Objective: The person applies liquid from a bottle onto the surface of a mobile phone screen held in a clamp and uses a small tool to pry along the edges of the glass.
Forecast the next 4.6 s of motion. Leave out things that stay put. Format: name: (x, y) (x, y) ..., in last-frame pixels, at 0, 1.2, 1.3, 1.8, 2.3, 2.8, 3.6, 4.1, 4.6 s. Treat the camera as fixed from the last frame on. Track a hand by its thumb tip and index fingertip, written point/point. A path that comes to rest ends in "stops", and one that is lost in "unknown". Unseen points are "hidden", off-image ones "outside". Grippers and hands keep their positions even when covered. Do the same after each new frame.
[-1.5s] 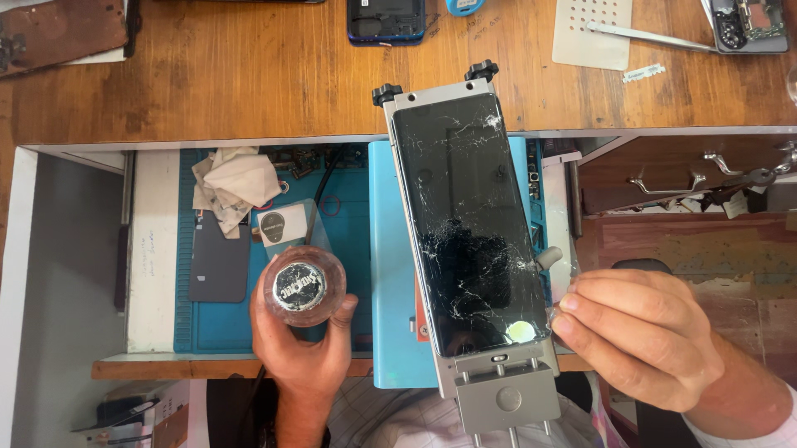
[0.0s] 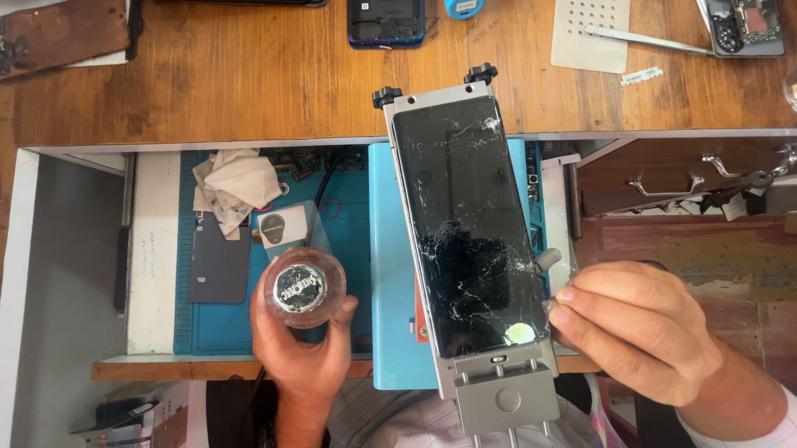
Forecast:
thin transparent plastic pry sheet: (562, 284) (568, 303) (568, 303) (568, 306) (565, 301) (564, 293) (572, 298) stops
right hand: (549, 316)/(557, 304) (557, 348)/(571, 335) (556, 346)/(570, 336) (555, 340)/(572, 337) (551, 340)/(562, 328) (546, 332)/(562, 312) (545, 338)/(564, 335) (549, 345)/(567, 344) (545, 353)/(552, 348)

